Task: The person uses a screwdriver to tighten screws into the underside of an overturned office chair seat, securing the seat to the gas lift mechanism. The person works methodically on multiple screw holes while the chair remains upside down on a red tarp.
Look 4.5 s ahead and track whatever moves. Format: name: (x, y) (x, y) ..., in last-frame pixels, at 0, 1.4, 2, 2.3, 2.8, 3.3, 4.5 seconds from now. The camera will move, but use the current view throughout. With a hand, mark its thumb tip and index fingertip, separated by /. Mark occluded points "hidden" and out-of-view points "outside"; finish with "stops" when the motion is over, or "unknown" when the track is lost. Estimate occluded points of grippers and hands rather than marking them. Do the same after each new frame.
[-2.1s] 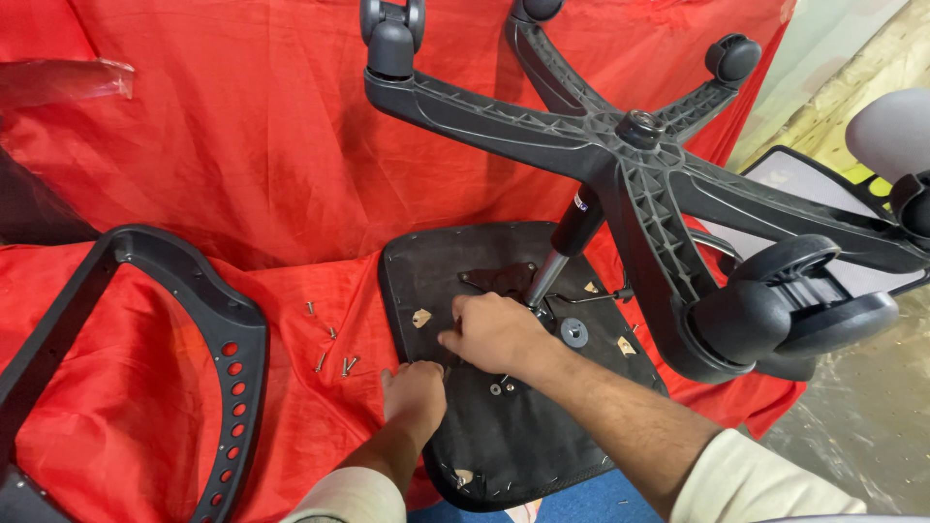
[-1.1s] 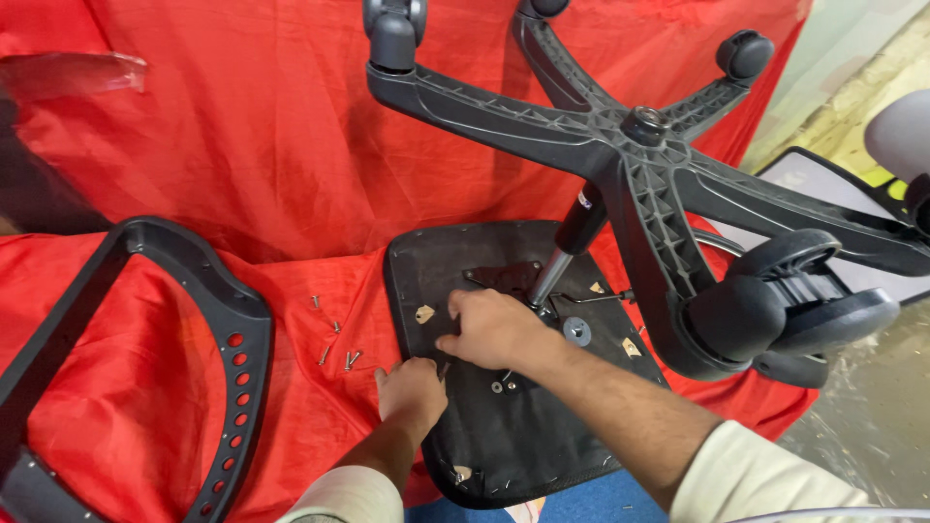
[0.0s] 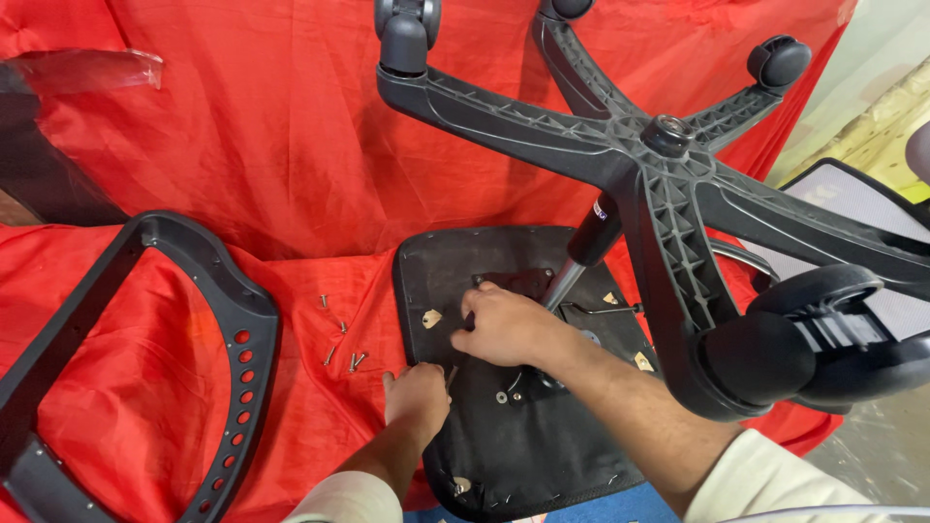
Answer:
left hand: (445, 398)/(438, 386) (435, 409)/(436, 364) (432, 414)/(429, 352) (431, 414)/(423, 352) (432, 429)/(426, 357) (436, 430)/(425, 358) (444, 390)/(445, 360)

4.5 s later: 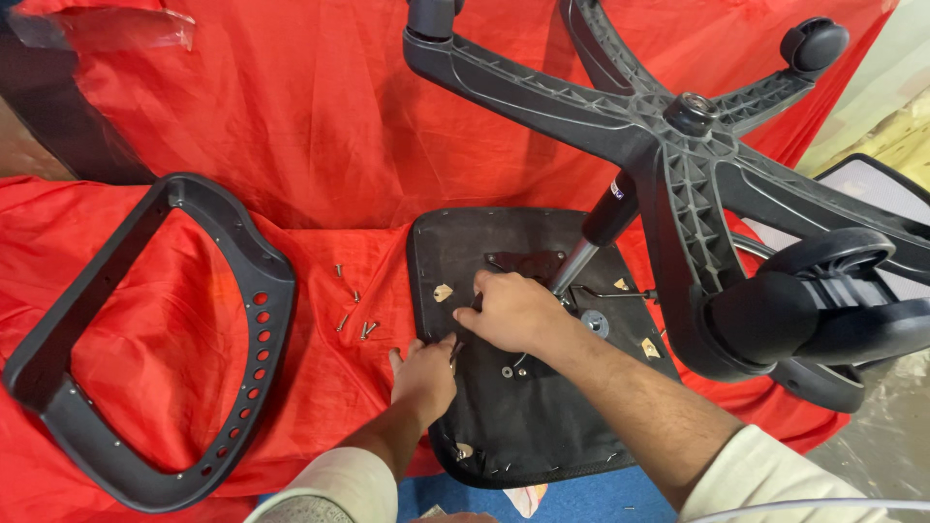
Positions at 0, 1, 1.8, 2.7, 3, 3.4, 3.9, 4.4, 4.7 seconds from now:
left hand: (452, 363)/(454, 334) (437, 358)/(441, 358) (447, 361)/(442, 360) (433, 359)/(433, 359) (433, 360)/(432, 359) (434, 359)/(434, 360) (432, 358)/(436, 358) (437, 361)/(437, 360) (448, 351)/(435, 359)
right hand: (465, 317)/(487, 302) (467, 312)/(484, 295) (458, 308)/(472, 297) (456, 313)/(468, 298) (458, 314)/(472, 298) (455, 314)/(472, 305) (459, 311)/(473, 304) (460, 307)/(473, 296) (457, 313)/(458, 291)

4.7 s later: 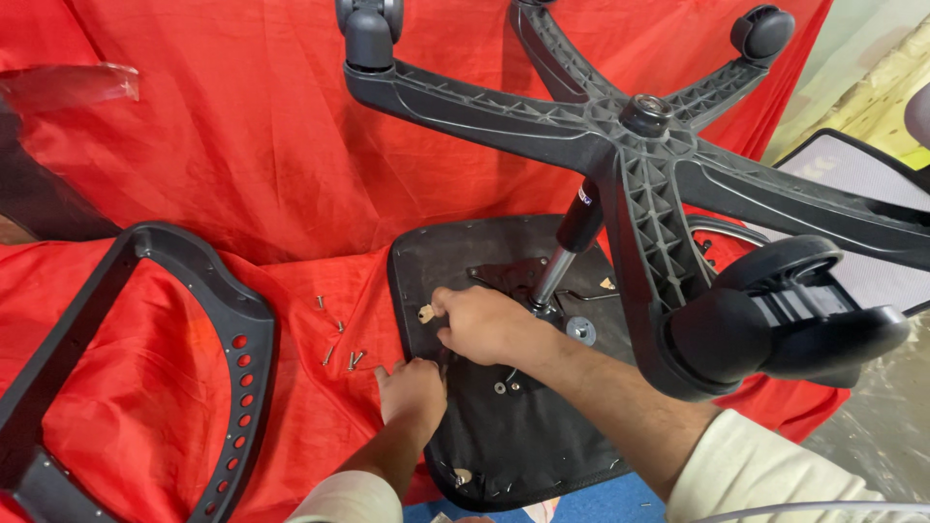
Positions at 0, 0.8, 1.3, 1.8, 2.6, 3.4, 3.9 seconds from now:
left hand: (443, 372)/(431, 380) (430, 387)/(430, 380) (435, 387)/(435, 382) (428, 375)/(431, 376) stops
right hand: (444, 336)/(444, 312) (452, 343)/(462, 313) (450, 344)/(464, 323) (451, 339)/(469, 318) (438, 335)/(441, 317) (437, 339)/(459, 328) (440, 341)/(463, 330)

